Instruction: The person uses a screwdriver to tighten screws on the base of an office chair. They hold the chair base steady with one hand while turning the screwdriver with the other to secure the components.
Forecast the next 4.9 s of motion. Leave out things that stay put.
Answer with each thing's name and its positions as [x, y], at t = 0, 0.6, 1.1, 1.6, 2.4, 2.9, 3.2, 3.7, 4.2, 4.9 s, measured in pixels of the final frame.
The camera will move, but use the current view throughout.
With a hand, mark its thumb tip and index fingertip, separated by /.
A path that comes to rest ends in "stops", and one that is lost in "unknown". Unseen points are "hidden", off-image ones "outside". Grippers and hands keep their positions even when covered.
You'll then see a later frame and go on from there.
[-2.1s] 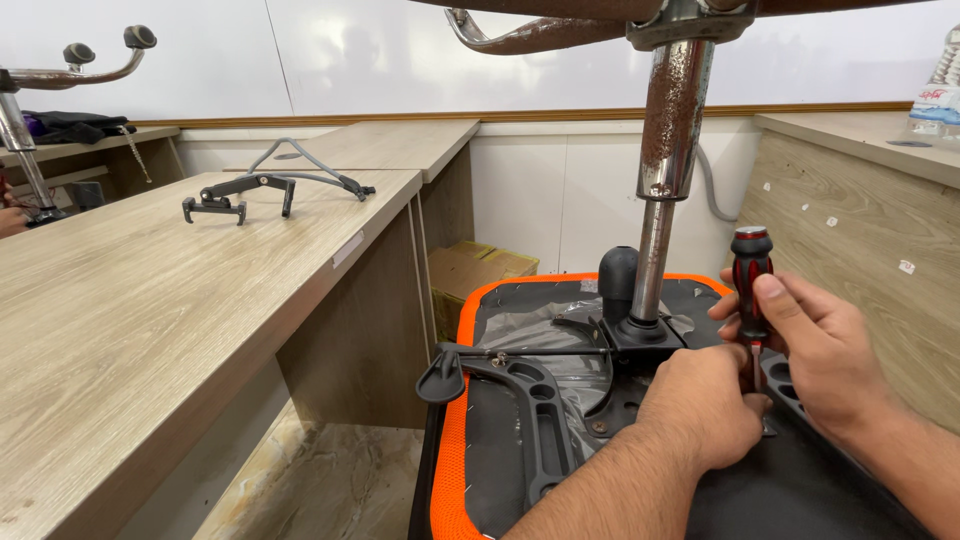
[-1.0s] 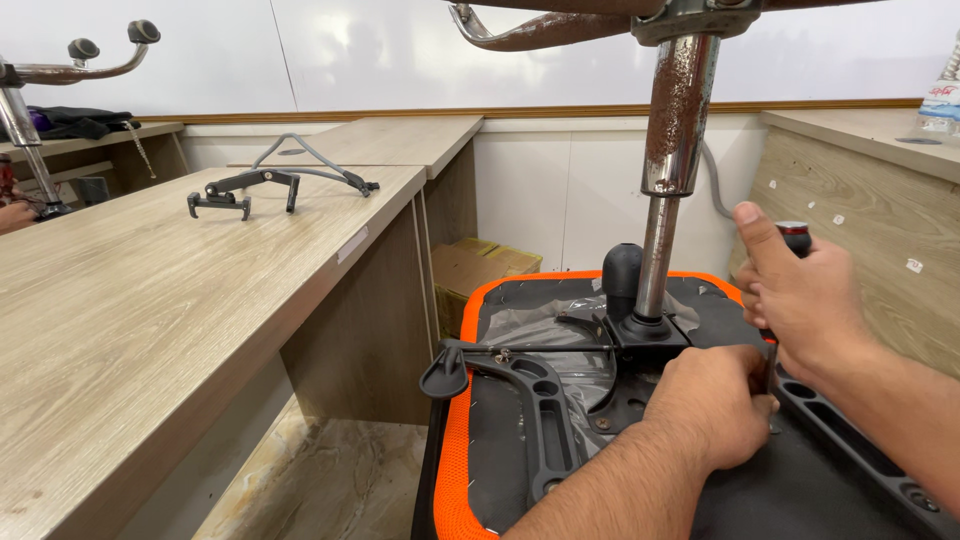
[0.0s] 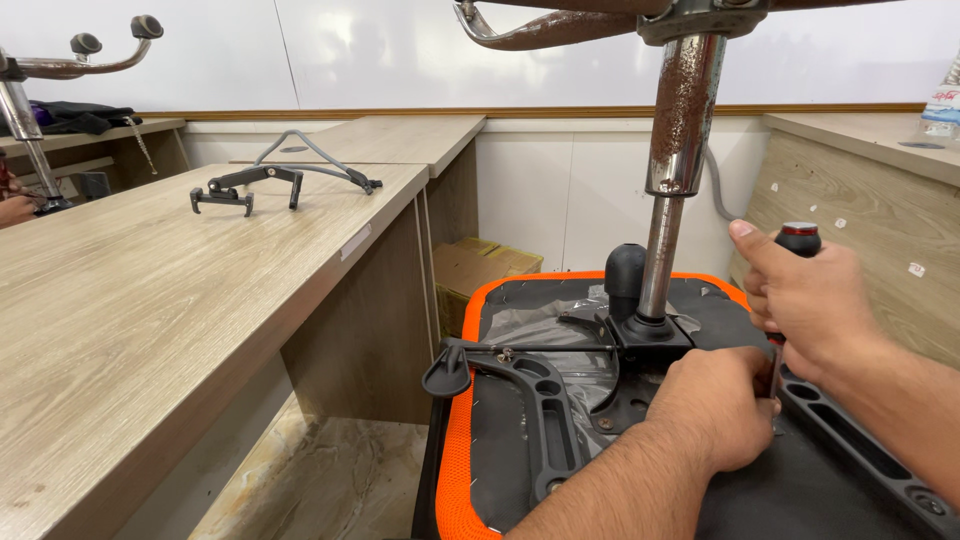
red and black screwdriver: [778, 333] [779, 327] [769, 323] [804, 303] [745, 322] [723, 272] [715, 244] [705, 257] [712, 286] [714, 293]
orange and black office chair: [648, 328] [650, 330] [648, 331] [652, 327] [656, 332] [651, 305] [653, 289] [643, 302] [638, 312] [645, 310]
left hand: [773, 414]/[768, 396] [774, 415]/[770, 396] [770, 417]/[771, 402] [694, 320]/[667, 310] [683, 270]/[656, 301] [672, 231]/[654, 268] [663, 202]/[649, 245] [651, 213]/[636, 253] [658, 240]/[641, 280] [667, 251]/[645, 277]
right hand: [738, 229]/[777, 271] [732, 223]/[771, 271] [715, 252]/[758, 292] [784, 207]/[772, 241] [677, 252]/[671, 266] [665, 214]/[674, 237] [652, 189]/[666, 211] [640, 201]/[653, 221] [650, 223]/[658, 239] [664, 230]/[663, 242]

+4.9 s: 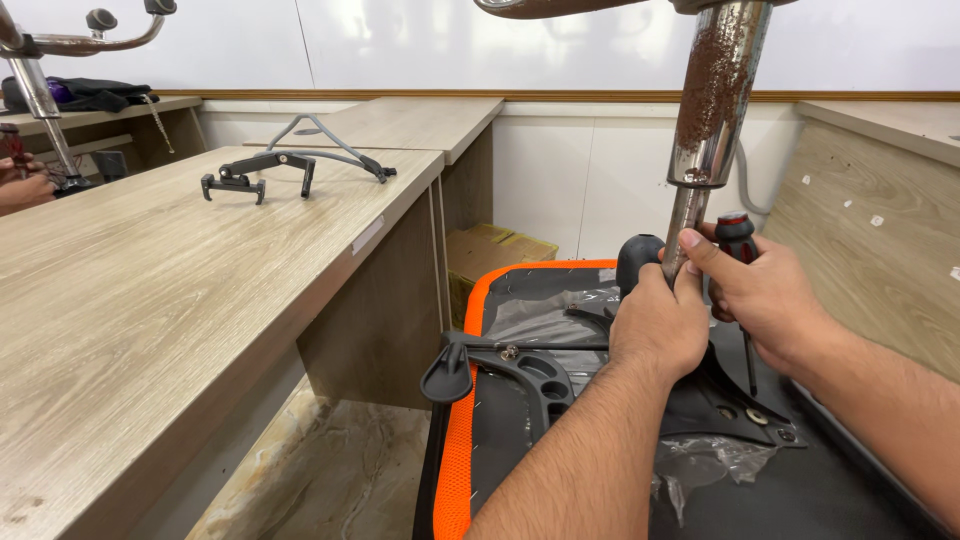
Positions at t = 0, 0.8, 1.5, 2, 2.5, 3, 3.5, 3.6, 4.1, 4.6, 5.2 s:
red and black screwdriver: [742, 307] [758, 324] [773, 310] [797, 329] [849, 322] [840, 307] [808, 325] [807, 332] [806, 317] stops
orange and black office chair: [665, 324] [672, 331] [674, 336] [678, 343] stops
left hand: [691, 262]/[664, 286] [706, 285]/[676, 299] [713, 326]/[667, 286] [769, 396]/[745, 360] [740, 414]/[731, 367] [708, 373]/[696, 342] stops
right hand: [688, 237]/[685, 248] [701, 252]/[693, 252] [723, 262]/[715, 257] [809, 241]/[779, 253] outside/[902, 271] outside/[913, 276] [929, 317]/[872, 316] [904, 320]/[870, 320] [842, 278]/[837, 297] [858, 277]/[845, 301] [841, 277]/[828, 297]

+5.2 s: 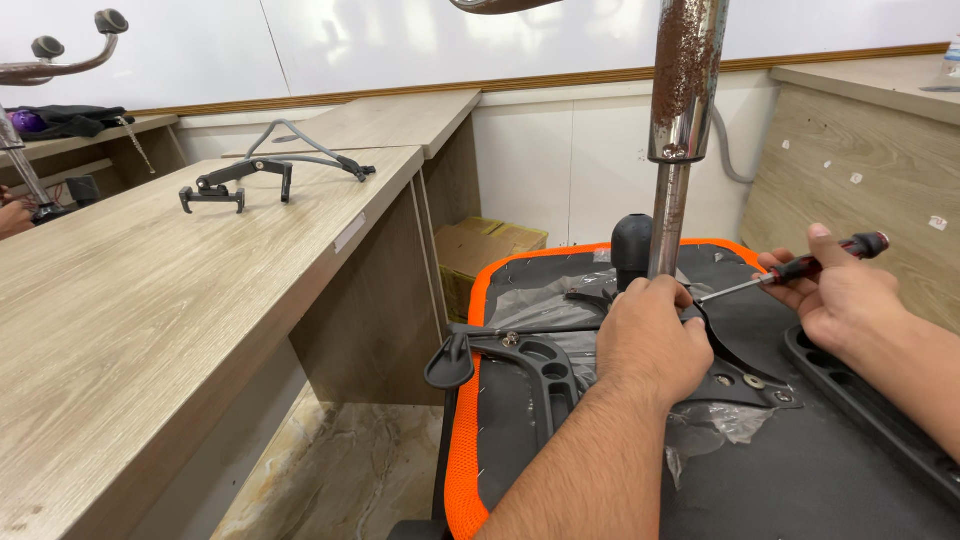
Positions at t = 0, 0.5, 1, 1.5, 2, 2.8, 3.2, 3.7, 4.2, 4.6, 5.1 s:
red and black screwdriver: [794, 270] [799, 268] [799, 269] [801, 270] [806, 273] [825, 278] [824, 276] [819, 273] [819, 270] [817, 277] [818, 280]
left hand: [697, 325]/[683, 305] [669, 307]/[641, 276] [671, 322]/[643, 287] [672, 322]/[641, 285] [674, 324]/[643, 285] [682, 325]/[653, 288] stops
right hand: [821, 231]/[811, 252] [821, 235]/[810, 252] [832, 231]/[813, 253] [839, 232]/[819, 254] [840, 233]/[819, 253] [884, 244]/[827, 268] [856, 241]/[838, 262] [840, 244]/[829, 263] [861, 242]/[842, 256] [837, 248]/[905, 248] [875, 249]/[908, 262]

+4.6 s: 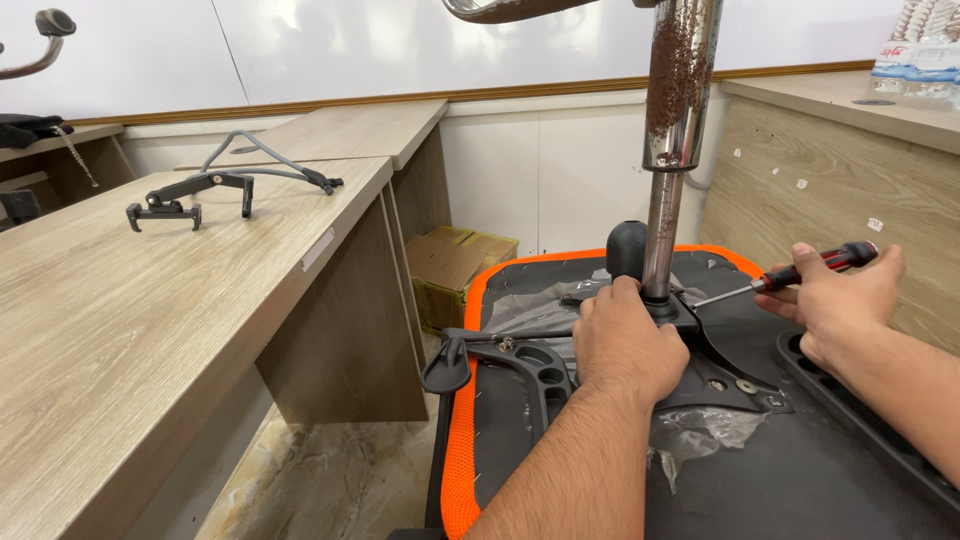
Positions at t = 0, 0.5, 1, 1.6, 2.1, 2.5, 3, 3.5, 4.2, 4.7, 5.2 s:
red and black screwdriver: [785, 278] [785, 280] [788, 280] [786, 285] [784, 286] [788, 285] [792, 286] [759, 273] [767, 263] [758, 271] [752, 272]
right hand: [802, 250]/[861, 248] [835, 250]/[864, 262] [819, 251]/[854, 254] [823, 256]/[860, 247] [825, 255]/[853, 254] [828, 248]/[855, 253] [841, 250]/[865, 265] [799, 241]/[815, 249] [797, 250]/[811, 248] [795, 247]/[804, 253] [781, 246]/[794, 251]

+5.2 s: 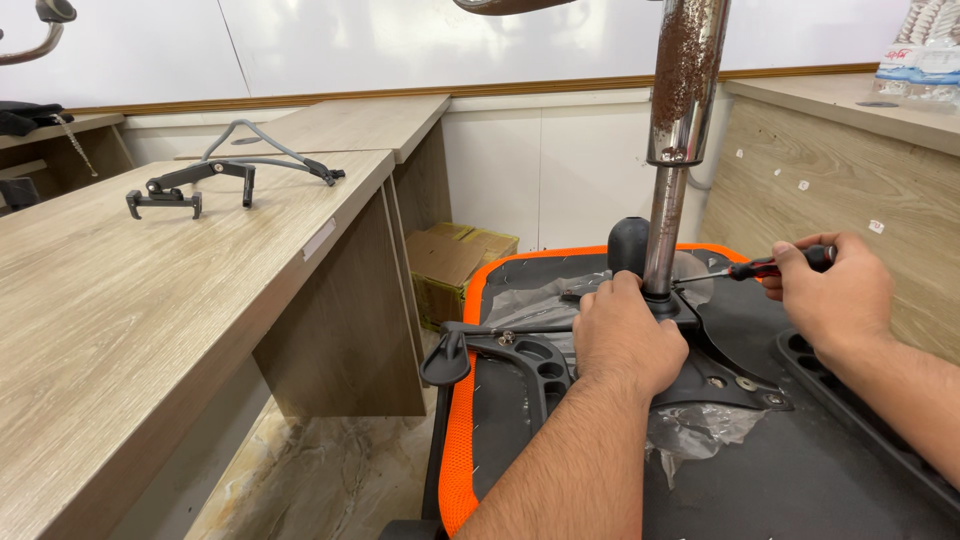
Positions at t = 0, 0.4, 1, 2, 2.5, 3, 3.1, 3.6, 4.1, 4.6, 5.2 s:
red and black screwdriver: [754, 270] [749, 266] [736, 255] [789, 285] [789, 287] [783, 293] [787, 287] [791, 288] [790, 286] [791, 285] [793, 295]
right hand: [784, 245]/[797, 250] [772, 243]/[793, 246] [747, 238]/[778, 237] [844, 252]/[868, 268] [837, 263]/[852, 275] [817, 266]/[815, 280] [829, 262]/[842, 277] [837, 265]/[859, 269] [835, 256]/[834, 272] [848, 250]/[840, 270] [861, 284]/[820, 287]

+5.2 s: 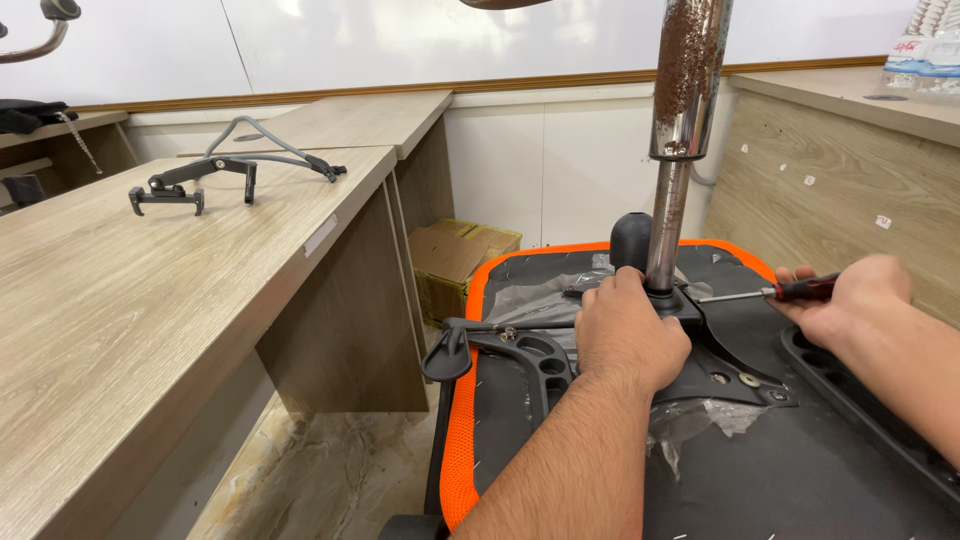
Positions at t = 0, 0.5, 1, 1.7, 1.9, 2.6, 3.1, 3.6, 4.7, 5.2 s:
red and black screwdriver: [798, 291] [796, 286] [801, 290] [799, 289] [799, 287] [798, 285] [799, 287] [800, 287] [814, 285] [814, 279]
left hand: [671, 324]/[638, 283] [672, 327]/[639, 284] [670, 326]/[638, 283] [671, 324]/[638, 282] [671, 324]/[638, 283] [670, 324]/[639, 283] [671, 324]/[639, 284] [670, 324]/[639, 284] [670, 325]/[639, 284] [685, 326]/[671, 306]
right hand: [868, 280]/[826, 283] [923, 274]/[837, 271] [916, 292]/[853, 278] [926, 286]/[864, 272] [924, 286]/[861, 273] [888, 273]/[857, 264] [896, 276]/[857, 265] [911, 286]/[861, 284] [918, 229]/[892, 249] outside/[884, 236]

